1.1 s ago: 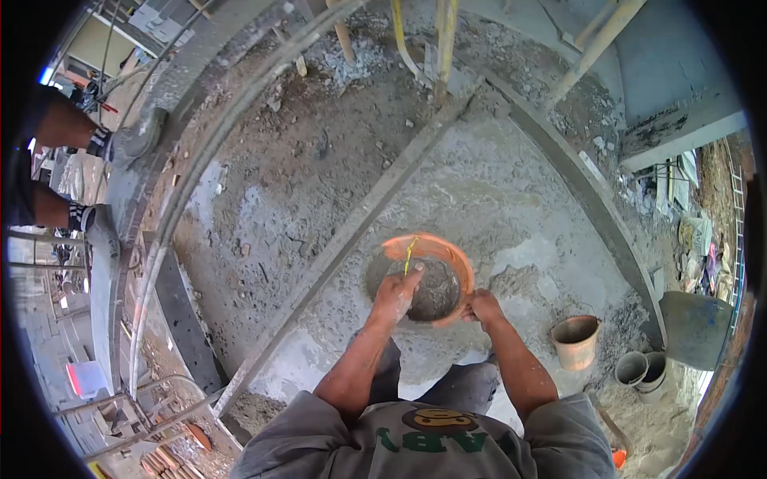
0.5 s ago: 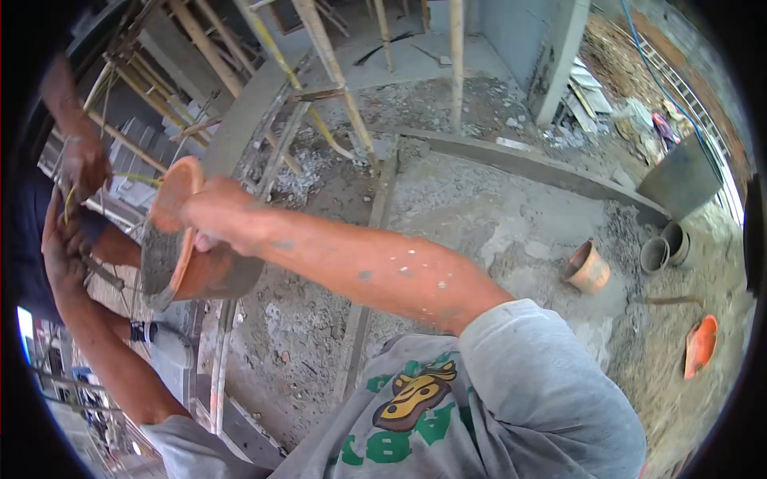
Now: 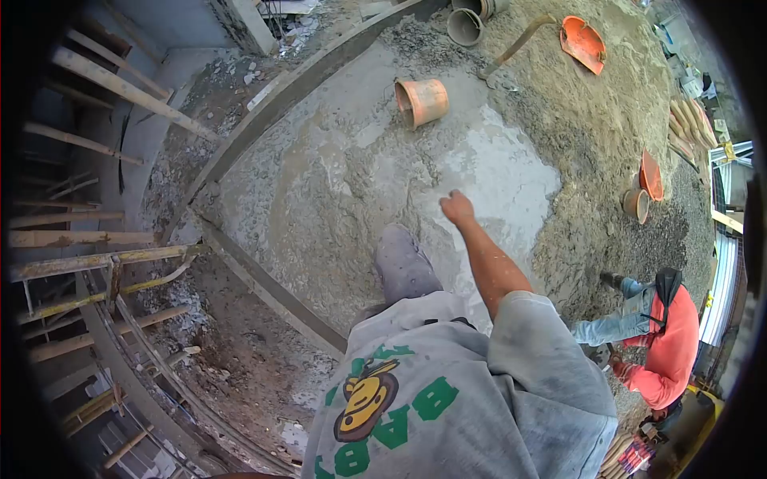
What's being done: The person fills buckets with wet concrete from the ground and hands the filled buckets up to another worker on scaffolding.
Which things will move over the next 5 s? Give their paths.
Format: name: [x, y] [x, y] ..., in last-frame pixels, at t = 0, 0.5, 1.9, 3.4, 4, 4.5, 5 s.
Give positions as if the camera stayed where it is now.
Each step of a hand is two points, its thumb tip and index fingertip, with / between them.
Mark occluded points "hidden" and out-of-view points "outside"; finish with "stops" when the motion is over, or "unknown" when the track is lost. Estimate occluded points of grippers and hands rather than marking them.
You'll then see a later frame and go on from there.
cement-stained orange bucket with wire handle: [421, 102] [421, 102] [426, 220] [419, 257] [421, 247] [326, 328] outside
left hand: [98, 444]/[83, 426] [353, 193]/[346, 194] [399, 242]/[404, 255] [428, 245]/[432, 254] [412, 259]/[417, 268] [287, 375]/[302, 378] unknown
right hand: [486, 199]/[490, 202] [487, 190]/[509, 192] [464, 233]/[462, 227] [448, 263]/[446, 265] [450, 248]/[450, 250] [360, 306]/[363, 306] outside

